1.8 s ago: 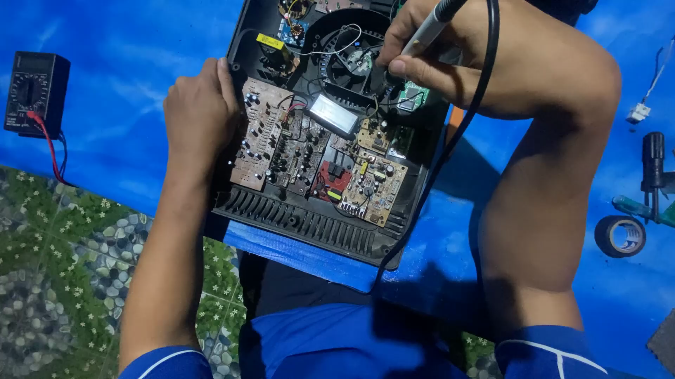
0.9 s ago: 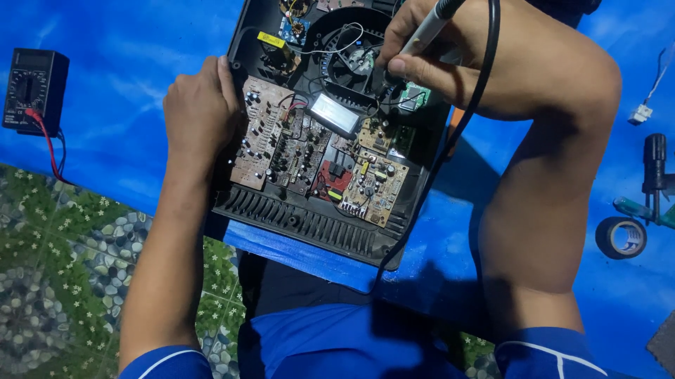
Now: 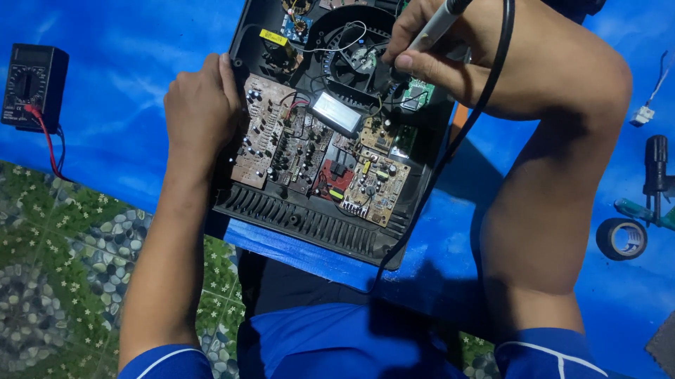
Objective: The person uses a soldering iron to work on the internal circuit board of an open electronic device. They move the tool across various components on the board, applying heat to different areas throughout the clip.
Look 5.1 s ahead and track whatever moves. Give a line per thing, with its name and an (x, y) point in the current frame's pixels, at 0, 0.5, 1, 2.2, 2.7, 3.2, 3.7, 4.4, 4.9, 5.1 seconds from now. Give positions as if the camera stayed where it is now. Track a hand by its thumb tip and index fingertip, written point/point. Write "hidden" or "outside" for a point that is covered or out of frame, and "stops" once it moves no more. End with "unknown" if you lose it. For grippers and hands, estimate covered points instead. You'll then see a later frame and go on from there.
grey soldering iron with black cord: (432, 31) (427, 33) (426, 32) (422, 22) (428, 28) (423, 52) (428, 56) (433, 56) stops
left hand: (223, 59)/(218, 82) (223, 60)/(218, 82) (223, 62)/(218, 86) (155, 100)/(150, 93) (154, 99)/(157, 102) (166, 109)/(162, 110) stops
right hand: (403, 71)/(406, 51) (399, 77)/(405, 55) (397, 75)/(402, 55) (399, 45)/(400, 53) (402, 53)/(407, 40) (402, 75)/(416, 52) (412, 73)/(419, 57) (417, 65)/(424, 54) (416, 66)/(423, 57) (416, 70)/(423, 59)

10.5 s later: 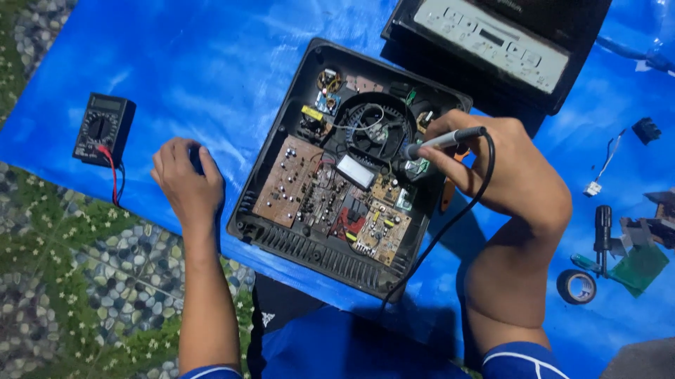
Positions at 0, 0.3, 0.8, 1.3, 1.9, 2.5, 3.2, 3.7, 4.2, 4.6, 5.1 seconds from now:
grey soldering iron with black cord: (438, 142) (439, 143) (438, 142) (436, 144) (415, 140) (400, 137) (397, 137) stops
right hand: (423, 158)/(430, 140) (425, 156)/(429, 139) (425, 155)/(429, 140) (424, 157)/(428, 139) (399, 155)/(404, 135) (386, 150)/(389, 133) (387, 149)/(391, 133) (382, 150)/(386, 134) stops

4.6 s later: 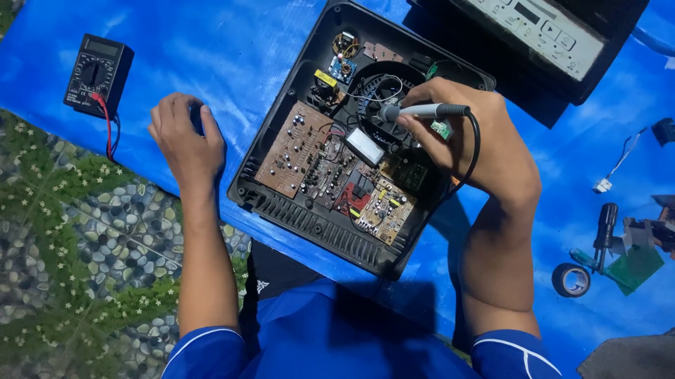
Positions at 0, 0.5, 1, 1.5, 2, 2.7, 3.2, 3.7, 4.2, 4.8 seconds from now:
grey soldering iron with black cord: (419, 111) (418, 112) (417, 113) (416, 115) (416, 115) (415, 116) (415, 117) (413, 118) (405, 123) (372, 129)
right hand: (401, 124)/(410, 105) (402, 124)/(410, 106) (401, 124)/(409, 107) (399, 126)/(408, 109) (401, 125)/(408, 111) (400, 125)/(408, 109) (400, 126)/(407, 112) (399, 127)/(407, 111) (388, 133)/(395, 114) (359, 139)/(361, 123)

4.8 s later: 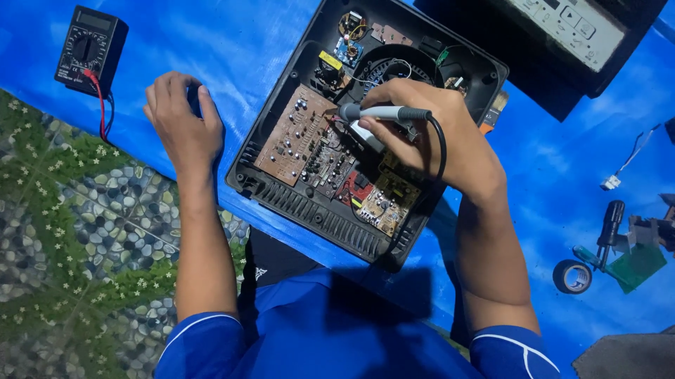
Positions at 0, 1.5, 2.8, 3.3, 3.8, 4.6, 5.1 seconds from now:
grey soldering iron with black cord: (378, 113) (366, 111) (358, 77) (354, 81) (351, 82) (357, 69) (353, 82)
left hand: (203, 91)/(199, 87) (201, 85)/(195, 82) (184, 38)/(182, 39) (182, 36)/(181, 35) (179, 34)/(179, 34) (162, 17)/(185, 25) (241, 63)/(251, 52)
right hand: (364, 123)/(367, 106) (355, 122)/(360, 104) (353, 96)/(346, 69) (351, 94)/(339, 75) (352, 95)/(341, 71) (350, 88)/(339, 59) (348, 99)/(339, 74)

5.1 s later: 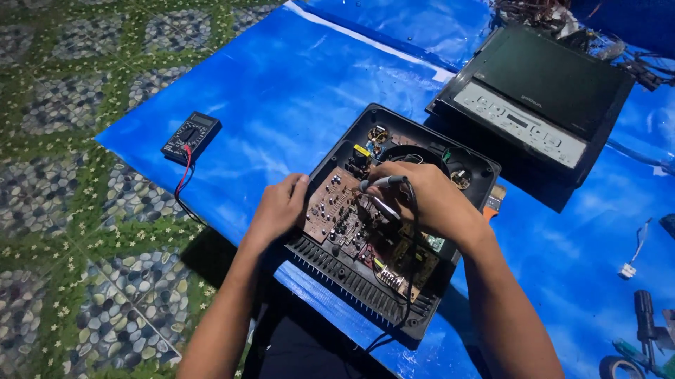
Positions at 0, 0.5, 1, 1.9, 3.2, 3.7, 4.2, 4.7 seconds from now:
left hand: (305, 181)/(311, 182) (303, 184)/(313, 181) (301, 179)/(310, 175) (300, 175)/(308, 172) (298, 173)/(308, 170) (298, 173)/(308, 170) (298, 174)/(309, 170) (297, 176)/(302, 171)
right hand: (375, 191)/(370, 179) (376, 192)/(372, 180) (376, 190)/(374, 179) (380, 190)/(376, 177) (373, 201)/(371, 192) (372, 203)/(371, 192) stops

